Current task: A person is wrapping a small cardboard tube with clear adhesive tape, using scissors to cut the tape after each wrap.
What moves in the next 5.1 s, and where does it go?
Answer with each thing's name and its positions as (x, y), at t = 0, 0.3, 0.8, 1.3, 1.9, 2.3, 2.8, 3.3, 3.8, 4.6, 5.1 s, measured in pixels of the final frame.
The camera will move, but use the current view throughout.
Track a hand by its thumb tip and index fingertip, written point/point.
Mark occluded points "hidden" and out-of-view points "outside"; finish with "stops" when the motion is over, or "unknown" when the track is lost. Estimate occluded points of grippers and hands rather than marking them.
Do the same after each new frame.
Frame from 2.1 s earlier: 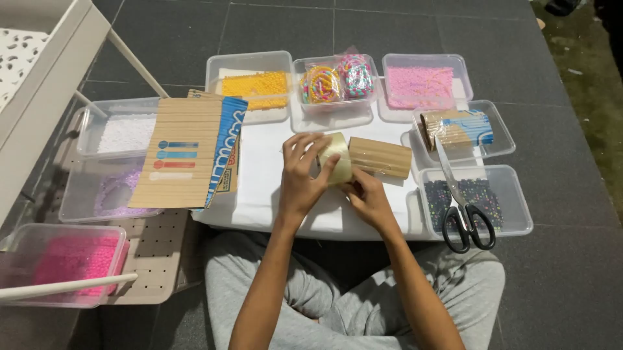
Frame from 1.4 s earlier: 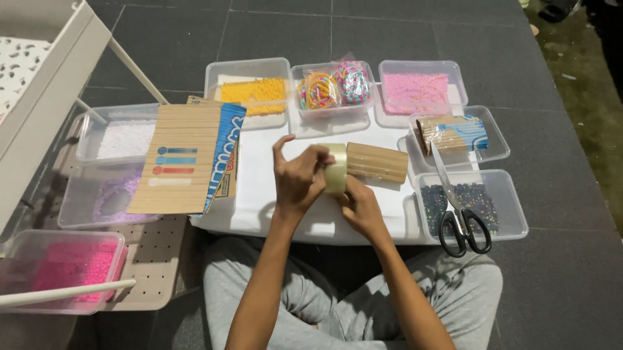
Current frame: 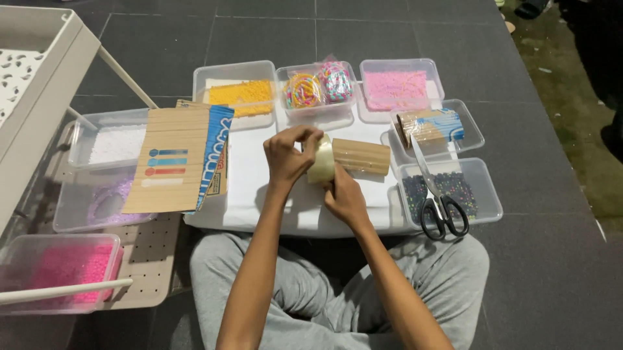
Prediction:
black-handled scissors: (435, 196) (435, 196) (435, 196) (435, 196) (433, 192) (434, 191) (433, 176) (408, 163) (393, 150) (382, 145) (407, 134)
left hand: (320, 130)/(317, 136) (320, 124)/(319, 130) (315, 122)/(323, 122) (326, 132)/(325, 128) (329, 132)/(327, 126) (329, 132)/(331, 128) (329, 130)/(332, 127) (333, 131)/(336, 129) (333, 135)/(337, 136) (336, 138)/(339, 137) (270, 124)/(289, 103)
right hand: (329, 188)/(326, 173) (328, 189)/(326, 172) (328, 191)/(324, 174) (327, 188)/(325, 175) (422, 214)/(436, 197) (430, 222)/(453, 196) (430, 208)/(462, 173) (409, 222)/(414, 159) (414, 192)/(397, 144) (408, 178)/(382, 139) (407, 157)/(407, 127)

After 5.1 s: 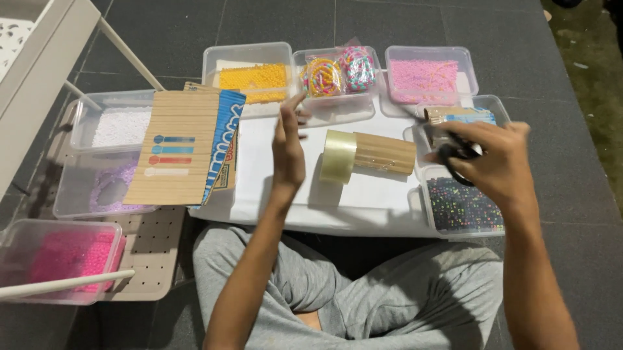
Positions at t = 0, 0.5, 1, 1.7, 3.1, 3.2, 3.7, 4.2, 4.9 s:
roll of clear tape: (338, 157) (331, 151) (286, 143) stops
plain brown cardboard tube: (385, 154) (385, 154) (385, 154) (385, 154) (377, 174) stops
black-handled scissors: (438, 133) (462, 185) (462, 191) stops
left hand: (286, 117)/(306, 93) (309, 157)/(308, 117) (324, 180)/(311, 127) (381, 202)/(360, 183) (343, 158)/(366, 158) (330, 157)/(365, 156) (354, 174)/(355, 135) (350, 168)/(351, 131) (355, 160)/(349, 157)
right hand: (435, 159)/(438, 126) (470, 217)/(484, 188) (460, 222)/(480, 198) (376, 208)/(375, 200) (371, 178)/(376, 171) (364, 173)/(369, 168) (351, 173)/(353, 167) (350, 176)/(372, 148) (356, 178)/(355, 169)

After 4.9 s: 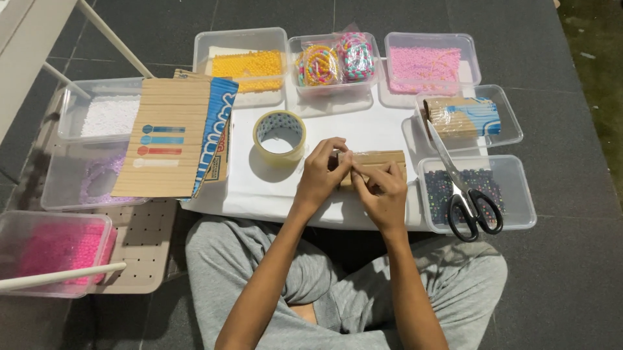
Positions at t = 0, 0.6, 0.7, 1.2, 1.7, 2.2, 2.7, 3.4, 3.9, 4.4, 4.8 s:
roll of clear tape: (279, 137) (279, 137) (279, 137) (279, 137) (279, 137) (289, 133) (331, 149) (332, 155) (332, 156) stops
plain brown cardboard tube: (373, 168) (373, 169) (374, 171) (374, 171) (376, 168) (375, 155) (382, 157) stops
left hand: (352, 154)/(347, 151) (347, 152)/(349, 154) (348, 152)/(349, 154) (351, 153)/(344, 159) (357, 157)/(352, 139) (307, 154)/(298, 147) (331, 167)/(327, 141) (335, 164)/(320, 143) (337, 168)/(337, 160) (337, 167)/(337, 158) (329, 126)/(328, 131)
right hand: (353, 173)/(353, 164) (350, 186)/(345, 176) (350, 189)/(345, 177) (346, 194)/(344, 176) (347, 189)/(347, 175) (358, 172)/(357, 163) (340, 182)/(335, 172) (341, 187)/(336, 180) (342, 187)/(336, 179) (341, 190)/(334, 177) (339, 192)/(334, 182)

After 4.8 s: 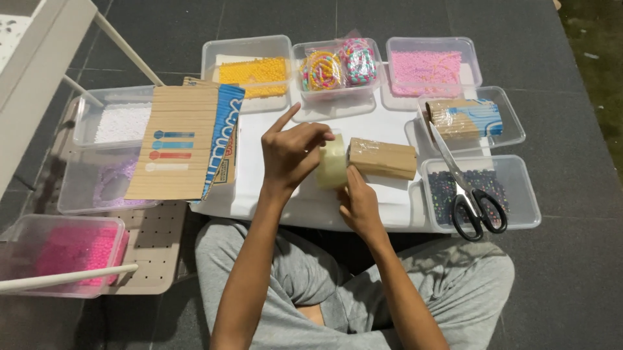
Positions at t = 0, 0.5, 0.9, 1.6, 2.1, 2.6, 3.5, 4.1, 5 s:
roll of clear tape: (331, 161) (337, 157) (340, 153) (334, 155) (334, 162) (335, 163) (333, 164) (338, 171) (335, 186)
black-handled scissors: (465, 189) (465, 189) (465, 189) (465, 189) (467, 181) (428, 179) (405, 169) (401, 163) (458, 145)
left hand: (331, 129)/(330, 134) (345, 152)/(358, 146) (350, 152)/(357, 146) (341, 149)/(346, 139) (342, 148)/(346, 138) (345, 148)/(347, 141) (347, 150)/(348, 144) (346, 154)/(349, 144) (319, 182)/(300, 151)
right hand: (342, 194)/(337, 184) (347, 198)/(346, 164) (341, 192)/(339, 179) (445, 203)/(458, 182) (462, 216)/(490, 183) (436, 253)/(431, 171) (417, 242)/(409, 159) (415, 201)/(406, 160) (433, 179)/(460, 143)

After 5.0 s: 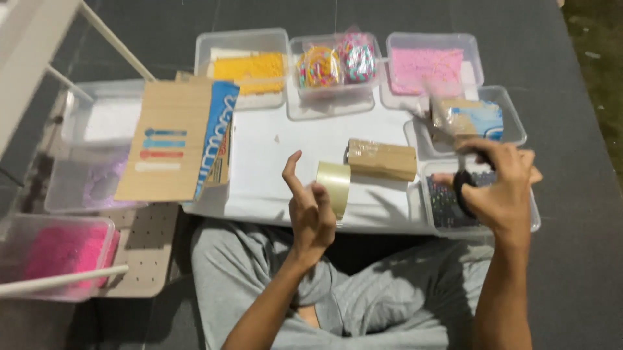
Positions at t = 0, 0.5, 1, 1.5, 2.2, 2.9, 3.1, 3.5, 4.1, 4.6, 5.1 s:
roll of clear tape: (332, 190) (282, 150) (281, 154) stops
plain brown cardboard tube: (382, 159) (382, 159) (382, 159) (382, 159) (382, 159) (382, 159) (382, 159) (383, 156) (372, 171) stops
black-handled scissors: (458, 148) (473, 183) stops
left hand: (315, 186)/(297, 153) (287, 170)/(261, 120) (303, 170)/(298, 143) (340, 179)/(344, 179) (362, 191)/(348, 175) (363, 192)/(346, 173) (362, 189)/(347, 174) (367, 160)/(360, 145) (357, 181)/(356, 142) (348, 188)/(361, 150) (360, 190)/(361, 152)
right hand: (431, 181)/(459, 146) (462, 212)/(487, 183) (458, 220)/(493, 191) (441, 203)/(444, 187) (363, 191)/(364, 186) (359, 196)/(358, 194) (361, 189)/(363, 188) (396, 172)/(396, 172) (389, 168)/(390, 171) (363, 177)/(368, 176) (360, 178)/(364, 178)

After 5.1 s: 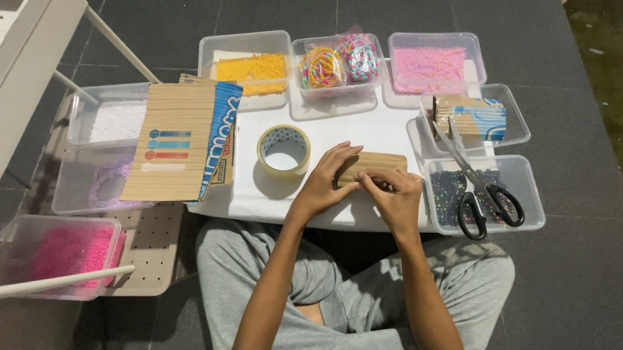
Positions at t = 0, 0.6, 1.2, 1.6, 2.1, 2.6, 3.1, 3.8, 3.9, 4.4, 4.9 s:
roll of clear tape: (284, 152) (284, 152) (284, 152) (284, 152) (284, 152) (284, 152) (309, 147) (310, 158) (311, 159) (320, 158) (324, 161)
plain brown cardboard tube: (372, 169) (371, 167) (370, 166) (369, 166) (368, 166) (363, 153) stops
left hand: (360, 186)/(361, 148) (358, 187)/(364, 150) (359, 177)/(362, 166) (358, 186)/(364, 170) (358, 185)/(364, 166) (242, 184)/(270, 151) (308, 164)/(300, 154) (312, 171)/(310, 153) (315, 175)/(314, 163) (319, 164)/(328, 168) (327, 151)/(330, 146)
right hand: (360, 174)/(365, 174) (360, 174)/(364, 172) (367, 174)/(362, 165) (373, 176)/(364, 168) (363, 183)/(361, 163) (381, 181)/(363, 160) (375, 180)/(366, 178) (323, 185)/(320, 179) (326, 188)/(321, 182) (332, 187)/(326, 185) (330, 188)/(325, 189)

